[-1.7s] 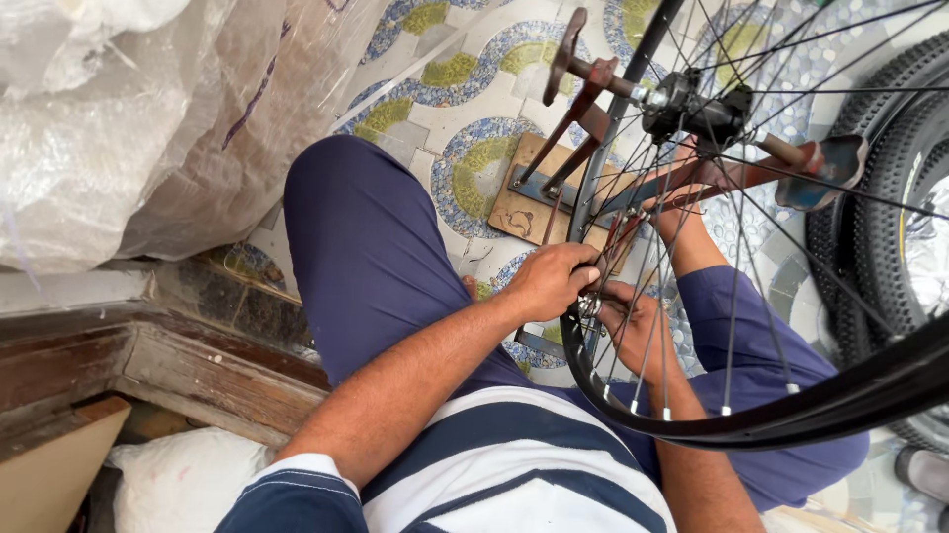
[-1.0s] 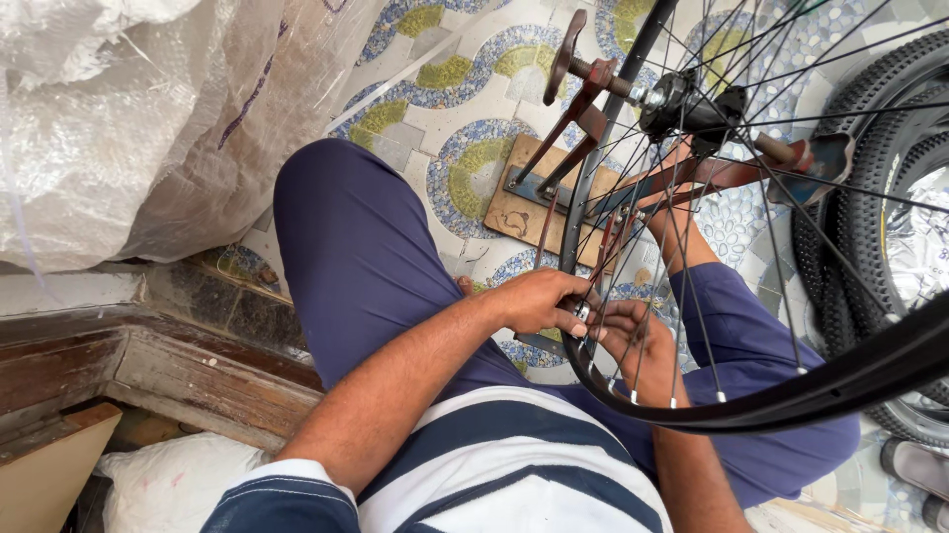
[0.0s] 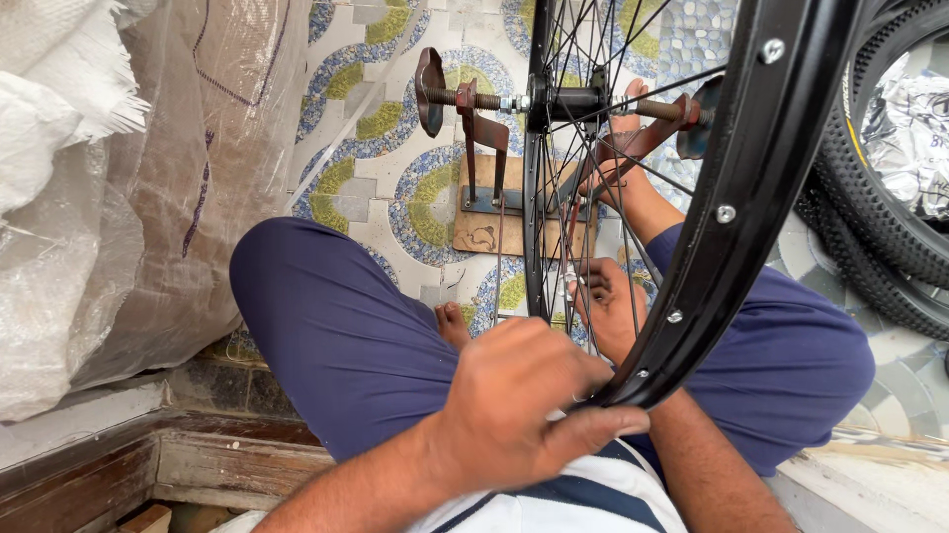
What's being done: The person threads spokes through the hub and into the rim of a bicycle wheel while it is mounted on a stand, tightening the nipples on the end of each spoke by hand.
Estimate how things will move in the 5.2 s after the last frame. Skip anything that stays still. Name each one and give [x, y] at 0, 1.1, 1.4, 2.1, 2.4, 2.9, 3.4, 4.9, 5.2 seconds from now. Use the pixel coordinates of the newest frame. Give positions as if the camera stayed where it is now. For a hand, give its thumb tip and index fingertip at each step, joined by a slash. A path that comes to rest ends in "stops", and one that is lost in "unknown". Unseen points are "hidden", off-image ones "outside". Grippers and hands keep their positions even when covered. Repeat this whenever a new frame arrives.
black spoked bicycle wheel: [575, 104] [570, 100] [573, 102] [571, 99] [593, 94] stops
small round silver spoke wrench: [574, 281] [590, 284] [590, 285] [592, 282] [594, 280] [622, 278] [676, 275] hidden hidden
left hand: [624, 432]/[595, 378] [540, 393]/[535, 365] [544, 392]/[537, 363] [523, 399]/[476, 382] [390, 348]/[367, 341] [376, 448]/[334, 440] [389, 365]/[389, 363] [390, 388]/[384, 389] [413, 271]/[410, 270]
right hand: [572, 285]/[578, 271] [592, 283]/[598, 271] [591, 284]/[598, 273] [592, 280]/[598, 268] [597, 279]/[603, 268] [628, 281]/[639, 263] [667, 272]/[676, 264] [654, 280]/[662, 263] [658, 282]/[667, 264]

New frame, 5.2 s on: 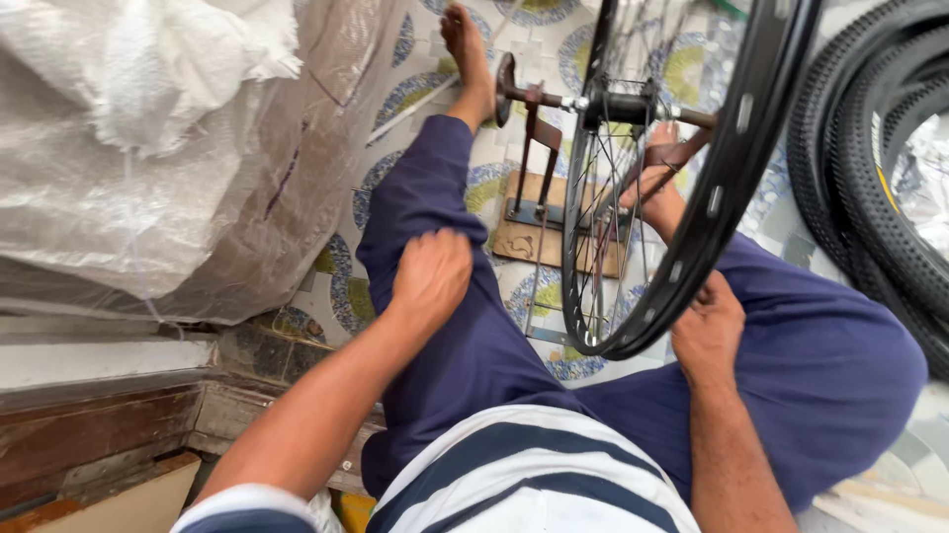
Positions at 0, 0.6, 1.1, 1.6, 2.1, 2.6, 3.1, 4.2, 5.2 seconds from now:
black spoked bicycle wheel: [623, 108] [623, 108] [623, 108] [614, 120] [604, 127] [602, 135] [602, 138] [627, 137] [636, 125]
small round silver spoke wrench: hidden hidden hidden [632, 291] [612, 291] [611, 292] [613, 291] [586, 296] [572, 305]
left hand: [455, 258]/[452, 257] [464, 251]/[458, 251] [369, 166]/[330, 175] [645, 116]/[643, 69] [546, 296]/[554, 286] [556, 370]/[558, 342] [558, 366]/[557, 341] [560, 260]/[554, 252] [577, 322]/[566, 301]
right hand: [666, 288]/[674, 273] [670, 289]/[676, 278] [672, 278]/[678, 270] [631, 291]/[643, 285] [615, 289]/[622, 280] [613, 289]/[620, 282] [613, 289]/[619, 281] [585, 300]/[588, 285] [580, 329]/[587, 300]

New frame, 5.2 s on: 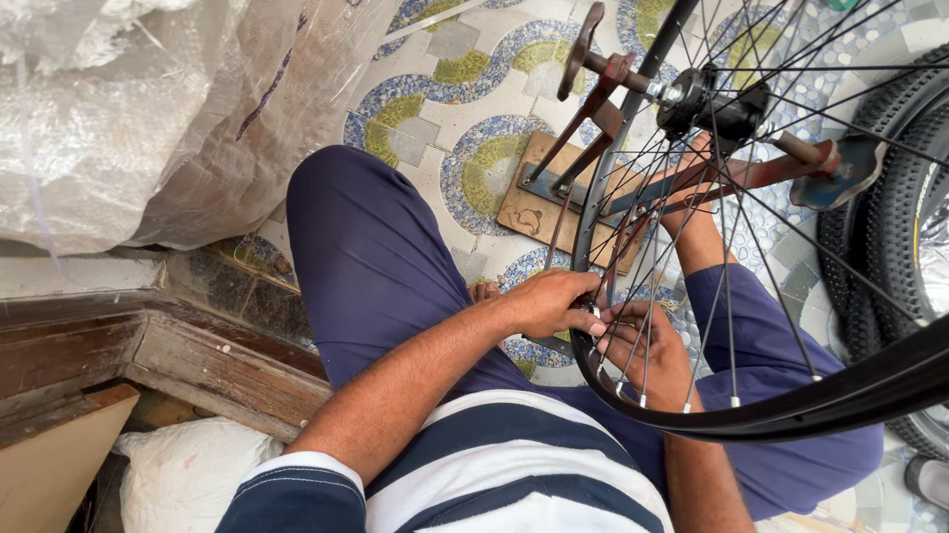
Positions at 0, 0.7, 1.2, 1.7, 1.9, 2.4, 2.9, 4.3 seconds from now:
black spoked bicycle wheel: [715, 111] [703, 124] [724, 121] [698, 121] [694, 122] [697, 121] [695, 121] [721, 128]
small round silver spoke wrench: [598, 312] [607, 297] [614, 287] [628, 298] [628, 298] [627, 298] [626, 296] [629, 332]
left hand: [601, 334]/[591, 305] [645, 307]/[635, 296] [696, 443]/[671, 409] [577, 397]/[583, 368] [577, 393]/[580, 368] [575, 393]/[578, 368] [576, 393]/[578, 368] [644, 372]/[635, 334]
right hand: [602, 343]/[615, 310] [587, 319]/[590, 299] [621, 290]/[629, 279] [632, 299]/[637, 288] [630, 298]/[636, 288] [632, 297]/[637, 288] [632, 297]/[638, 287] [634, 335]/[629, 329]

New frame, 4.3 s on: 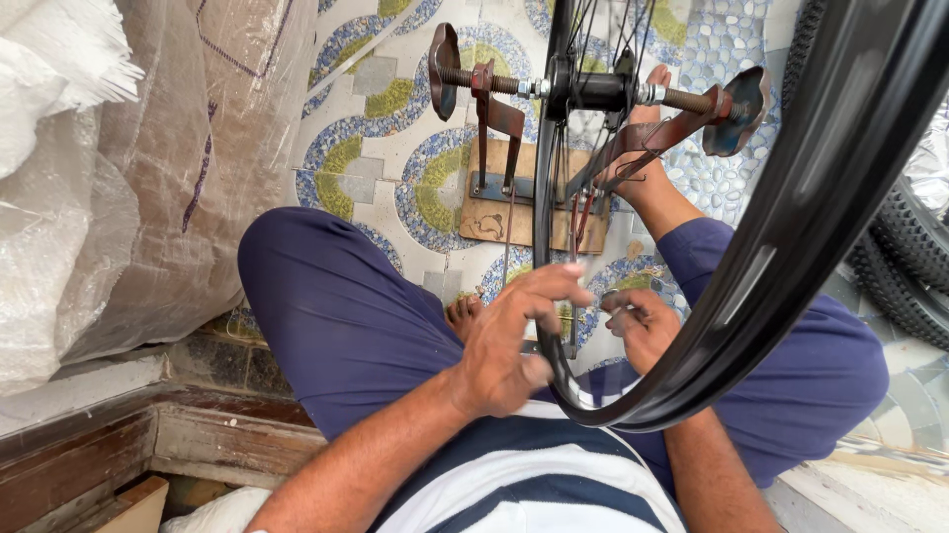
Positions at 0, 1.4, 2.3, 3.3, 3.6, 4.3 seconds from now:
black spoked bicycle wheel: [593, 90] [594, 95] [594, 95] [616, 70] [606, 74] [615, 43]
left hand: [545, 365]/[556, 321] [504, 303]/[497, 287] [503, 304]/[498, 291] [567, 339]/[580, 327] [492, 280]/[497, 271] [500, 274]/[501, 260]
right hand: [616, 305]/[611, 300] [591, 282]/[594, 274] [602, 320]/[595, 313] [554, 332]/[560, 278] [542, 339]/[574, 276] [551, 318]/[582, 253]

